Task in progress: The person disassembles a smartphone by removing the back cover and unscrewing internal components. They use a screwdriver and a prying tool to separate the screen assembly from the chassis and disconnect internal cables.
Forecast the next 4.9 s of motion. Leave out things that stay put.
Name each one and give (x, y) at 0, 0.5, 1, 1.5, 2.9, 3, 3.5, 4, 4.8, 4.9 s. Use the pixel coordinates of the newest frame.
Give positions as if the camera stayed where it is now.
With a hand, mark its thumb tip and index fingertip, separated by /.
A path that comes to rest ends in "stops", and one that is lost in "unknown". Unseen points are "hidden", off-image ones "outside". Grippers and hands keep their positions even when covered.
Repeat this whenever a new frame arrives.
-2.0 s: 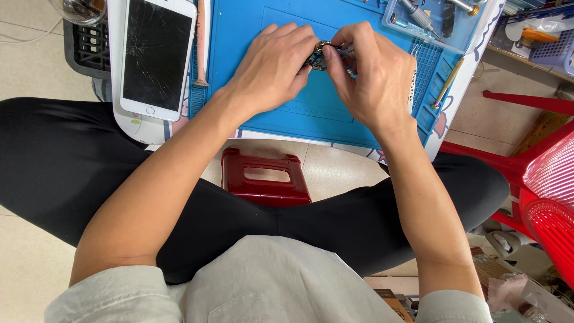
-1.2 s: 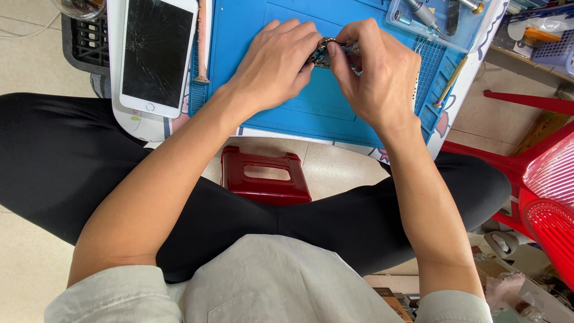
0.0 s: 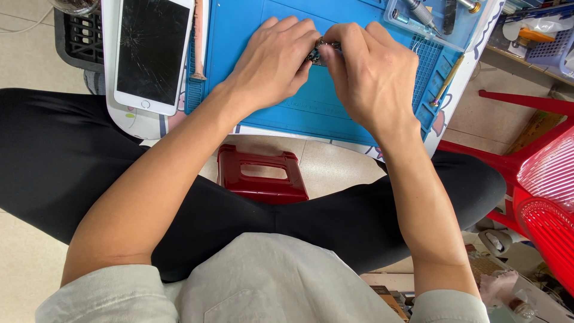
opened smartphone chassis: (319, 53) (321, 52) (318, 54) (318, 52) (320, 52) (320, 51) (354, 56) (359, 56) stops
grey precision screwdriver: hidden hidden hidden hidden hidden hidden (368, 52) (473, 6) (454, 17) (454, 17)
curved metal tweezers: (415, 72) (415, 72) (415, 72) (415, 72) (415, 72) (415, 72) (415, 72) (415, 72) (427, 74) (423, 81)
left hand: (308, 58)/(311, 48) (309, 59)/(307, 53) (308, 58)/(310, 51) (309, 59)/(307, 50) (310, 60)/(309, 49) (309, 58)/(308, 50) (310, 60)/(313, 47) (310, 58)/(316, 42) (309, 57)/(320, 35) (310, 56)/(321, 35)
right hand: (329, 39)/(334, 41) (333, 36)/(330, 34) (330, 32)/(323, 25) (339, 34)/(333, 32) (337, 31)/(333, 34) (333, 41)/(331, 34) (386, 35)/(377, 30) (478, 19)/(477, 6) (406, 86)/(420, 84) (412, 86)/(417, 88)

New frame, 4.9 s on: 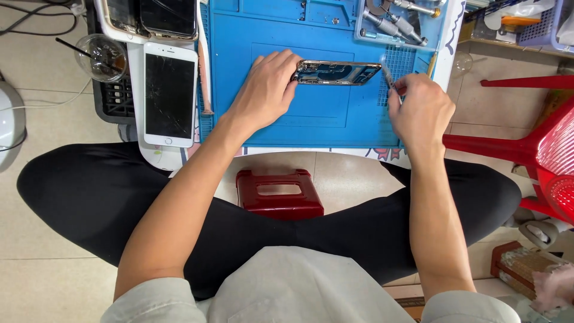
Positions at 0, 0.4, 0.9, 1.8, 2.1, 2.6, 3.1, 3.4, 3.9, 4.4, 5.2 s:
curved metal tweezers: (390, 84) (409, 101) (360, 103) (331, 97) (331, 98) (331, 98) (331, 98) (331, 98) (333, 95) (332, 96) (412, 108)
right hand: (393, 90)/(398, 91) (406, 101)/(408, 98) (337, 100)/(339, 97) (313, 91)/(313, 88) (313, 92)/(313, 89) (313, 91)/(312, 89) (313, 90)/(313, 89) (313, 90)/(313, 89) (314, 87)/(315, 88) (313, 89)/(314, 88) (393, 94)/(394, 92)

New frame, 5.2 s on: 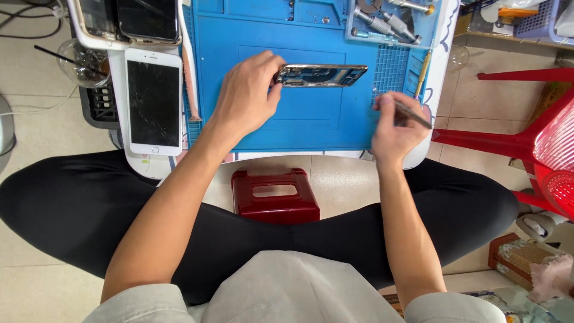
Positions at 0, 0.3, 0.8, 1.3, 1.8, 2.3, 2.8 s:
grey precision screwdriver: (398, 26) (398, 26) (398, 26) (398, 26) (398, 26) (395, 19) (383, 41)
curved metal tweezers: (404, 109) (416, 80) (407, 80) (394, 109) (383, 107) stops
right hand: (384, 94)/(386, 93) (400, 67)/(399, 64) (391, 65)/(391, 63) (400, 102)/(387, 89) (411, 62)/(412, 50) (400, 26)/(408, 17) (370, 51)/(373, 34)

